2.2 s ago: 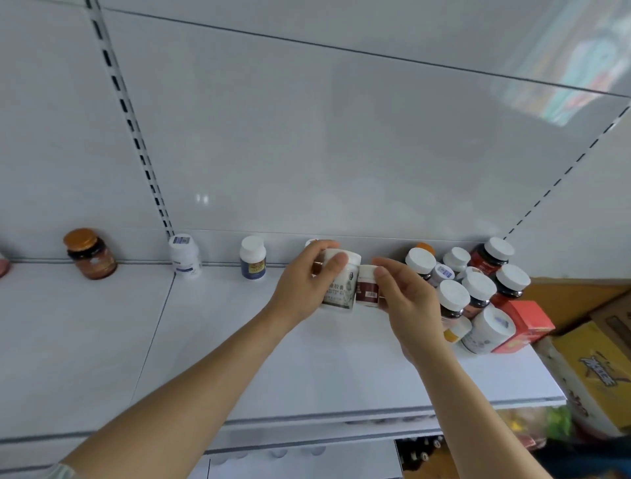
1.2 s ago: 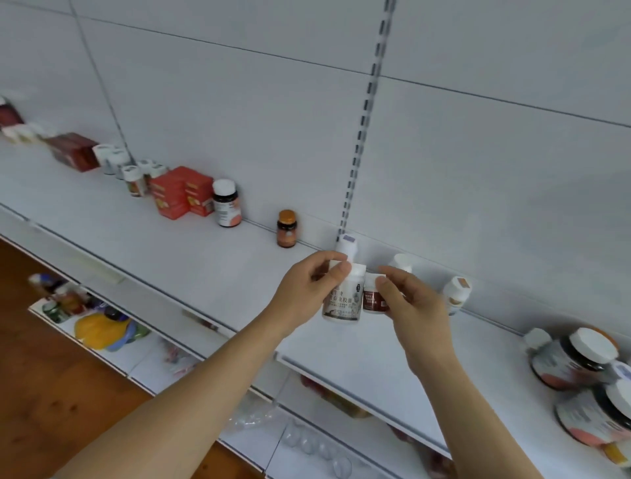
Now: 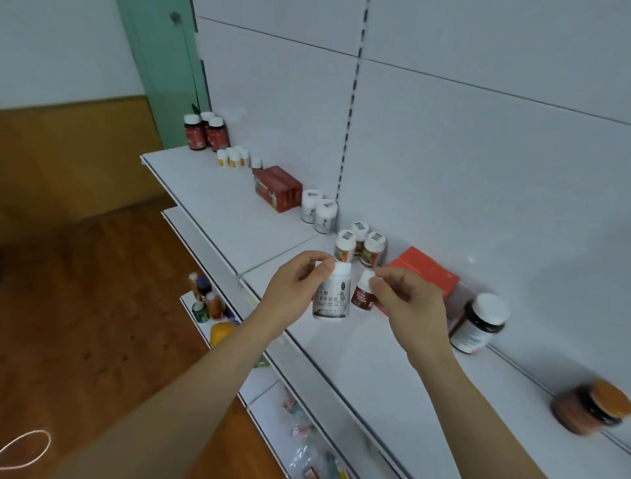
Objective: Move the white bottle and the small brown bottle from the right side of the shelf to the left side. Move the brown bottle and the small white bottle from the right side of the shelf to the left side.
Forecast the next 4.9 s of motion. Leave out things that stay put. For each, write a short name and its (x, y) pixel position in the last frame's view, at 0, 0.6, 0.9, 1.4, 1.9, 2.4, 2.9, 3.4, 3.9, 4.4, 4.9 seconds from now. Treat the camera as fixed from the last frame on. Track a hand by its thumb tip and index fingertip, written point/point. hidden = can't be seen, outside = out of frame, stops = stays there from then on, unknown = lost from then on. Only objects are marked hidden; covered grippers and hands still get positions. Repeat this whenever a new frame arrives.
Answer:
white bottle with grey-printed label: (332, 290) (264, 229) (281, 216) (294, 213) stops
small brown bottle with white cap: (365, 290) (284, 230) (303, 216) (298, 215) (283, 212) (257, 187) (233, 160) (245, 170) (257, 169) stops
left hand: (328, 261)/(334, 261) (265, 206)/(269, 206) (284, 204)/(288, 196) (290, 211)/(298, 202) (287, 213)/(297, 202) (249, 182)/(257, 172) (211, 154)/(221, 151) (224, 157)/(232, 153) (232, 158)/(239, 154) (231, 150)/(238, 149) (241, 178)/(255, 171)
right hand: (373, 280)/(372, 273) (293, 223)/(291, 217) (312, 211)/(311, 207) (307, 212)/(309, 208) (290, 213)/(292, 208) (261, 190)/(262, 184) (236, 161)/(237, 160) (251, 170)/(250, 172) (264, 173)/(261, 172) (253, 162)/(255, 163) (243, 188)/(257, 186)

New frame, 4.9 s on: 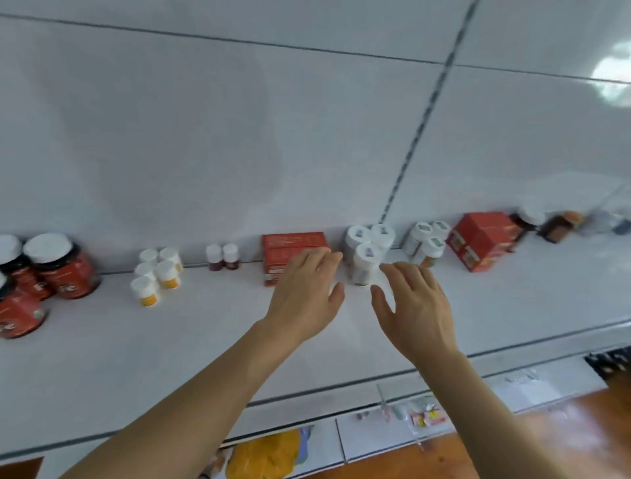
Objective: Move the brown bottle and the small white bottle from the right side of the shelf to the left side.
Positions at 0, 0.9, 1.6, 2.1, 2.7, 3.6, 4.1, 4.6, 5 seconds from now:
left hand: (339, 280)/(336, 258) outside outside outside outside outside outside outside outside
right hand: (380, 286)/(389, 269) outside outside outside outside outside outside outside outside

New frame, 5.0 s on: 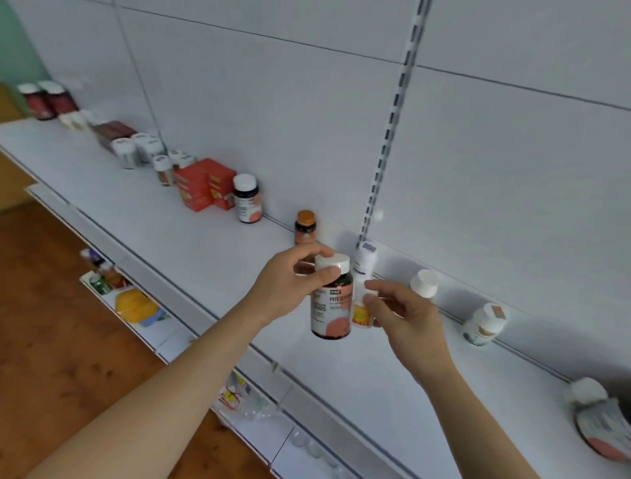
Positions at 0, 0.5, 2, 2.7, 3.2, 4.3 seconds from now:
brown bottle with white and orange label: (331, 297) (230, 244) (266, 210) stops
small white bottle with yellow label: (364, 306) (245, 258) (246, 216) (212, 194) (88, 160) (39, 115)
left hand: (336, 267)/(334, 255) (231, 228)/(233, 213) (260, 200)/(264, 191) (205, 182)/(210, 171) (68, 155)/(79, 149) (14, 113)/(20, 107)
right hand: (369, 297)/(366, 285) (245, 251)/(245, 240) (248, 217)/(250, 207) (215, 196)/(214, 185) (89, 160)/(88, 153) (41, 114)/(43, 111)

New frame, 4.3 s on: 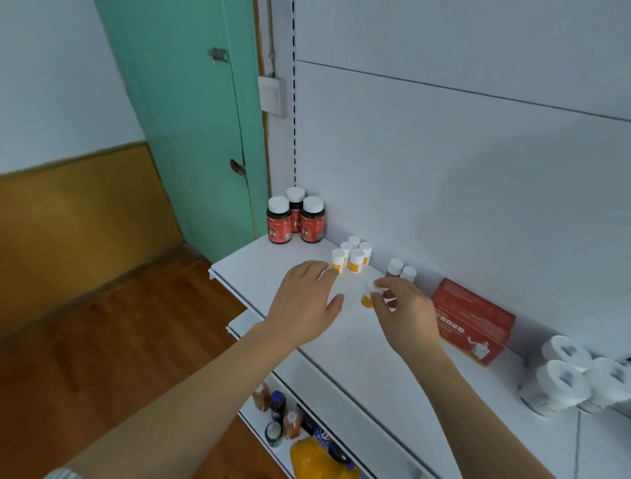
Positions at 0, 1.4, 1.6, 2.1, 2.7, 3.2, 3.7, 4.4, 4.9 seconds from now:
small white bottle with yellow label: (372, 294) (344, 263) (344, 263) (344, 263) hidden hidden hidden hidden hidden
left hand: (339, 295)/(332, 272) (326, 259)/(329, 245) (343, 260)/(350, 245) (482, 378)/(502, 341) unknown
right hand: (377, 292)/(376, 285) (353, 277)/(358, 266) (368, 287)/(383, 277) (519, 453)/(580, 455) unknown

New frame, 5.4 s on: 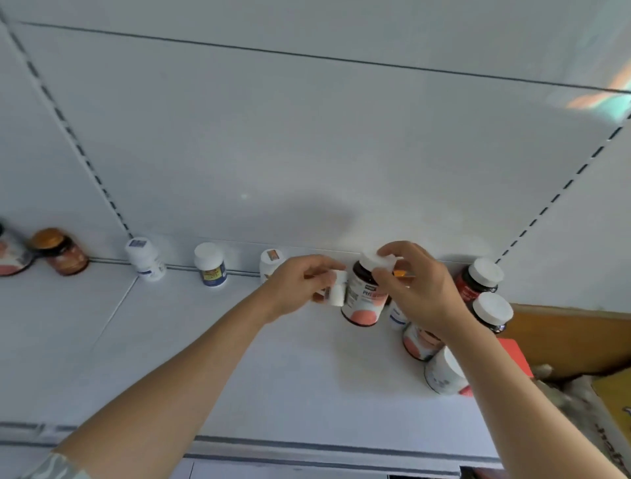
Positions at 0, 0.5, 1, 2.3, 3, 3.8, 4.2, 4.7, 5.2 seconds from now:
brown bottle with white and orange label: (368, 289) (316, 305) (162, 342) outside outside outside stops
small white bottle with yellow label: (335, 287) (278, 306) (95, 357) outside outside outside outside outside outside
left hand: (332, 274)/(341, 268) (274, 292)/(286, 283) (115, 335)/(123, 314) outside outside outside outside outside outside
right hand: (378, 268)/(381, 255) (322, 277)/(322, 262) (150, 311)/(145, 297) outside outside outside outside outside outside

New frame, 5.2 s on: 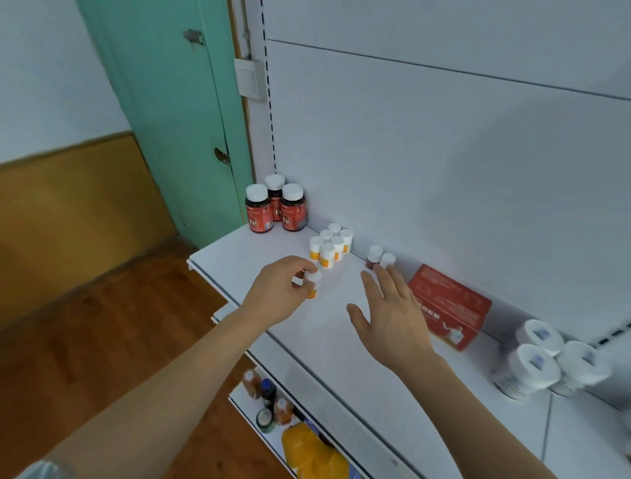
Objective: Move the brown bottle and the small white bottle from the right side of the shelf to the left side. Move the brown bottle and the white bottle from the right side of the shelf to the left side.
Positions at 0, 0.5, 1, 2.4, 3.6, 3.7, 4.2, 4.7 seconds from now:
small white bottle with yellow label: (312, 283) (288, 246) (287, 239) (294, 273) hidden hidden hidden hidden
left hand: (310, 281)/(314, 270) (298, 260)/(305, 251) (300, 257)/(309, 249) outside/(563, 454) unknown
right hand: (352, 305)/(369, 275) (320, 281)/(343, 263) (320, 279)/(345, 264) outside unknown

